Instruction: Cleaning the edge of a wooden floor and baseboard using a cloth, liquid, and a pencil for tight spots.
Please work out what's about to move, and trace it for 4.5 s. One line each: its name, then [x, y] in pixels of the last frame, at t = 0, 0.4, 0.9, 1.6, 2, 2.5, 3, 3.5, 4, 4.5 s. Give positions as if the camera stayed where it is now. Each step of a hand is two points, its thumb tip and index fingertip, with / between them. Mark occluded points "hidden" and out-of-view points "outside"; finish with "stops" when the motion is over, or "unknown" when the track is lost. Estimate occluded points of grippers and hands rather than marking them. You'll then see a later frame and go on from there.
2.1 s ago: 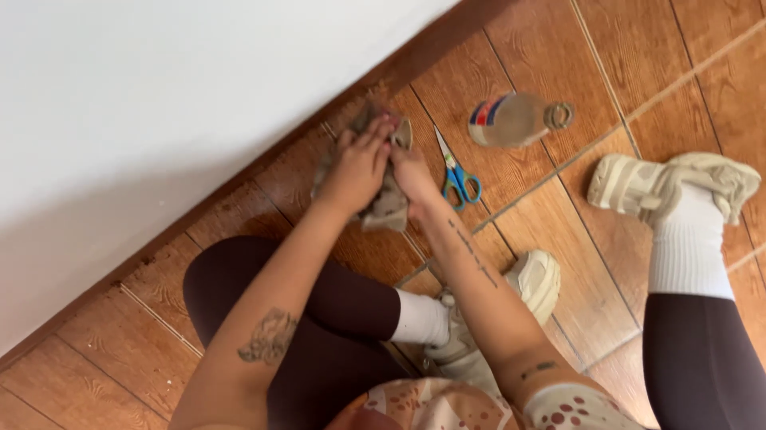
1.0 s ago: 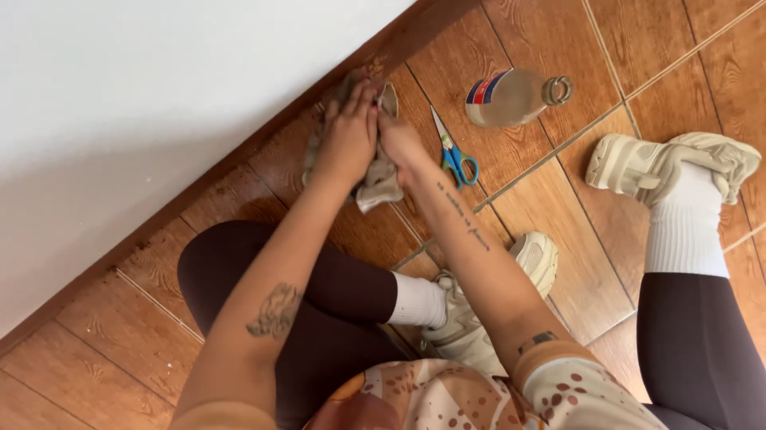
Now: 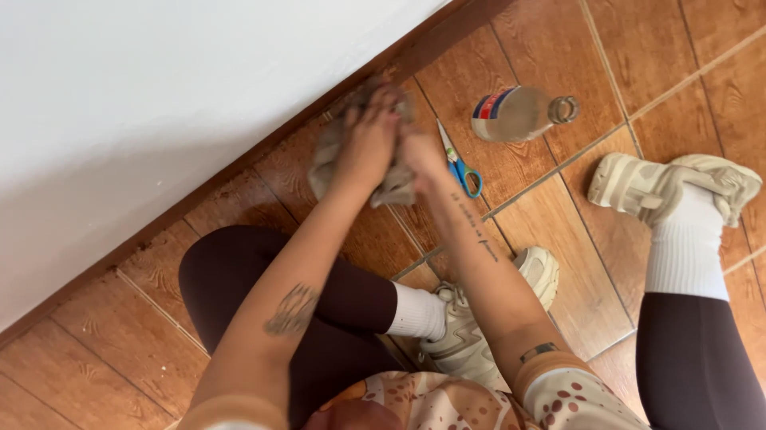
grey-beige cleaning cloth: [363, 147] [349, 156] [364, 142] [361, 160] [371, 143] [369, 132] [372, 135] [366, 156] [365, 165] [373, 141]
left hand: [391, 120]/[394, 102] [362, 124]/[355, 101] [382, 110]/[383, 84] [391, 128]/[393, 108] [396, 108]/[400, 83] [403, 103]/[404, 80] [395, 114]/[394, 92] [386, 131]/[382, 102] [407, 131]/[404, 105] [410, 107]/[410, 81]
right hand: [399, 117]/[383, 124] [372, 132]/[359, 142] [390, 117]/[376, 123] [394, 129]/[375, 135] [402, 110]/[385, 111] [405, 101]/[388, 99] [400, 112]/[385, 117] [386, 132]/[377, 146] [405, 137]/[383, 138] [407, 108]/[390, 105]

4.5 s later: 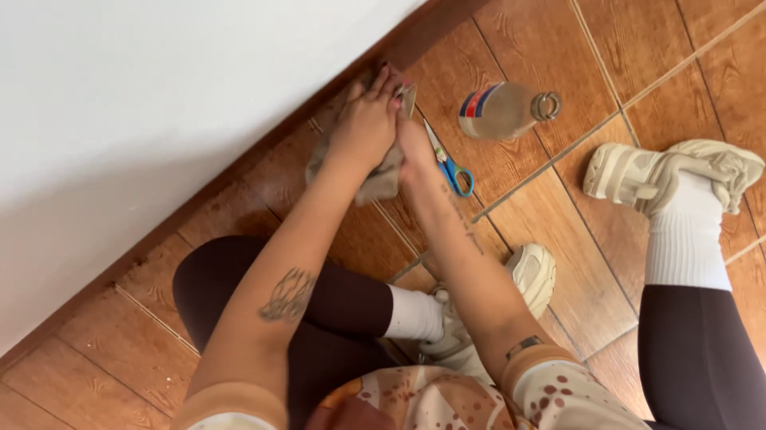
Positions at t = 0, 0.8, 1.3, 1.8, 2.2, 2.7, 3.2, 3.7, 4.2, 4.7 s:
grey-beige cleaning cloth: [363, 142] [360, 134] [362, 164] [359, 162] [356, 155] [357, 141] [359, 170] [366, 131] [368, 129] [366, 122]
left hand: [397, 107]/[395, 79] [390, 102]/[385, 73] [397, 123]/[392, 95] [395, 118]/[391, 91] [397, 115]/[391, 85] [392, 117]/[387, 90] [393, 126]/[387, 99] [399, 104]/[396, 75] [400, 79]/[402, 66] [405, 95]/[403, 70]
right hand: [396, 106]/[379, 103] [392, 97]/[377, 92] [398, 117]/[396, 108] [396, 117]/[381, 123] [393, 115]/[376, 125] [392, 112]/[365, 124] [392, 135]/[373, 141] [399, 102]/[379, 109] [400, 89]/[373, 89] [406, 89]/[390, 84]

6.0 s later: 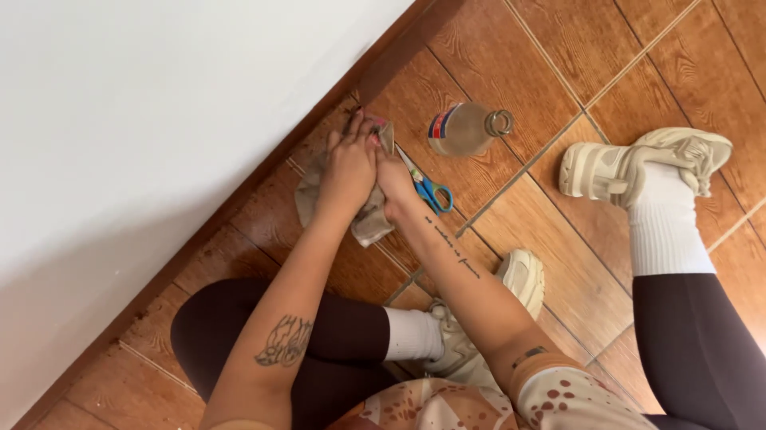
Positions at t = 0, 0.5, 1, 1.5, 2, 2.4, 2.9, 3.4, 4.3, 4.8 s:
grey-beige cleaning cloth: [351, 182] [351, 159] [345, 176] [352, 180] [356, 188] [358, 198] [356, 210] [376, 216] [372, 169] [370, 163]
left hand: [372, 135]/[366, 113] [373, 120]/[370, 96] [373, 138]/[365, 112] [370, 140]/[358, 114] [384, 153]/[376, 126] [386, 167]/[382, 144] [395, 174]/[385, 167] [408, 179]/[382, 153] [396, 127]/[376, 111] [393, 127]/[367, 106]
right hand: [376, 139]/[367, 140] [375, 119]/[359, 131] [376, 137]/[374, 120] [372, 144]/[362, 149] [385, 150]/[375, 146] [391, 164]/[378, 155] [389, 182]/[372, 183] [399, 167]/[382, 158] [392, 138]/[364, 135] [395, 129]/[360, 125]

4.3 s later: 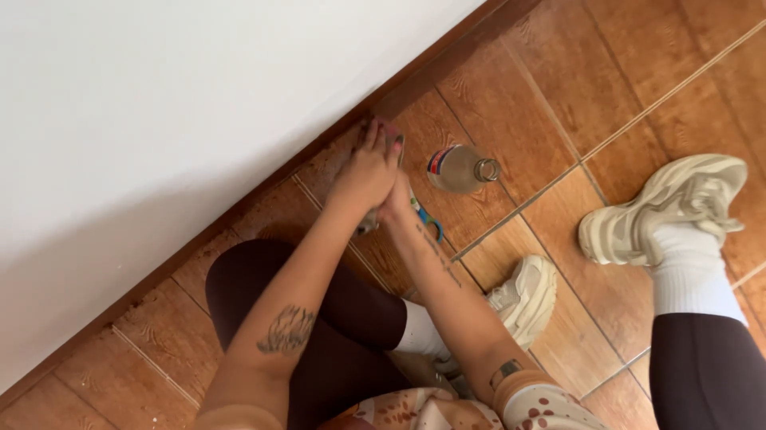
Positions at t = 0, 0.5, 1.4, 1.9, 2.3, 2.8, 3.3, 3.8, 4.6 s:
grey-beige cleaning cloth: [371, 179] [369, 174] [355, 192] [364, 202] [363, 196] [362, 180] [360, 183] [363, 210] [364, 203]
left hand: [397, 143]/[380, 125] [393, 143]/[372, 120] [390, 154]/[371, 128] [366, 157]/[347, 154] [366, 147]/[356, 153] [363, 133]/[353, 135] [363, 140]/[357, 147] [363, 144]/[353, 142] [376, 177]/[373, 147]
right hand: [394, 152]/[368, 146] [397, 144]/[364, 136] [391, 150]/[360, 146] [378, 172]/[358, 175] [369, 163]/[345, 167] [368, 151]/[346, 156] [365, 159]/[348, 157] [369, 172]/[354, 173] [387, 174]/[377, 178]

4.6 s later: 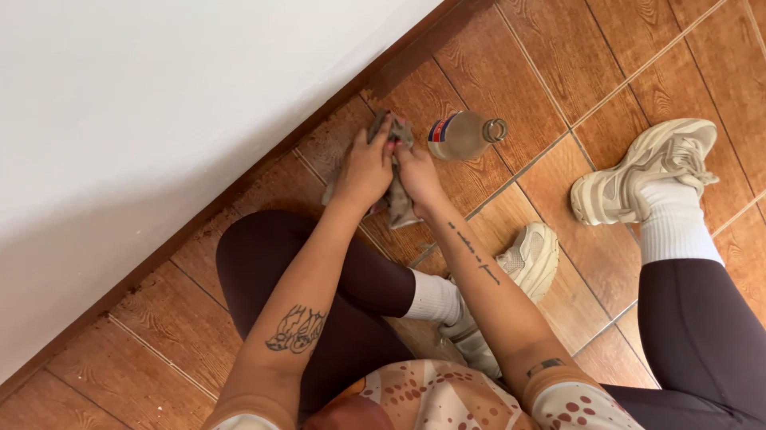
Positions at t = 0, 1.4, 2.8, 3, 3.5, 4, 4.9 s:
grey-beige cleaning cloth: [378, 172] [378, 170] [376, 170] [373, 146] [369, 164] stops
left hand: [392, 144]/[387, 115] [382, 137]/[389, 112] [382, 136]/[386, 115] [381, 126]/[387, 104] [389, 128]/[393, 106] [388, 129]/[388, 108] [379, 138]/[383, 118]
right hand: [400, 143]/[388, 149] [390, 140]/[379, 138] [387, 139]/[371, 148] [383, 122]/[367, 127] [387, 137]/[378, 135] [384, 133]/[370, 141] [384, 139]/[367, 155]

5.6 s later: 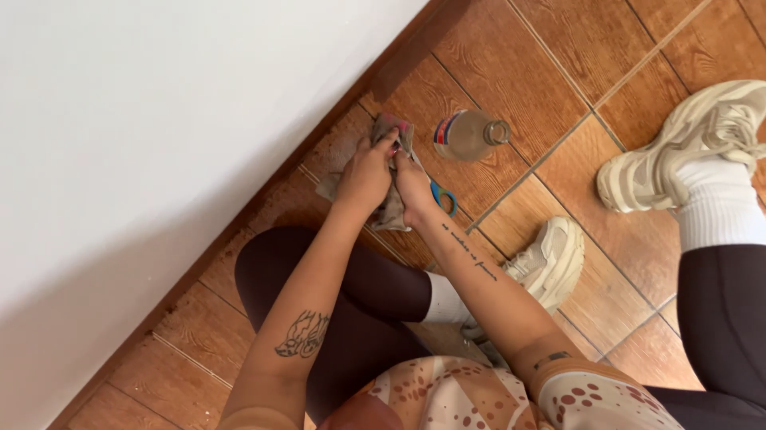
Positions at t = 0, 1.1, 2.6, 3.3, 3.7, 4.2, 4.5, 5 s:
grey-beige cleaning cloth: [376, 177] [370, 160] [373, 164] [376, 167] [372, 153] [370, 138] stops
left hand: [385, 153]/[394, 128] [384, 123]/[385, 114] [385, 118]/[378, 95] [389, 120]/[381, 98] [392, 108]/[386, 83] stops
right hand: [402, 149]/[383, 154] [390, 126]/[373, 128] [390, 123]/[385, 118] [392, 129]/[379, 129] [394, 109]/[383, 109] [396, 102]/[379, 110] [397, 102]/[381, 114] [396, 103]/[380, 107]

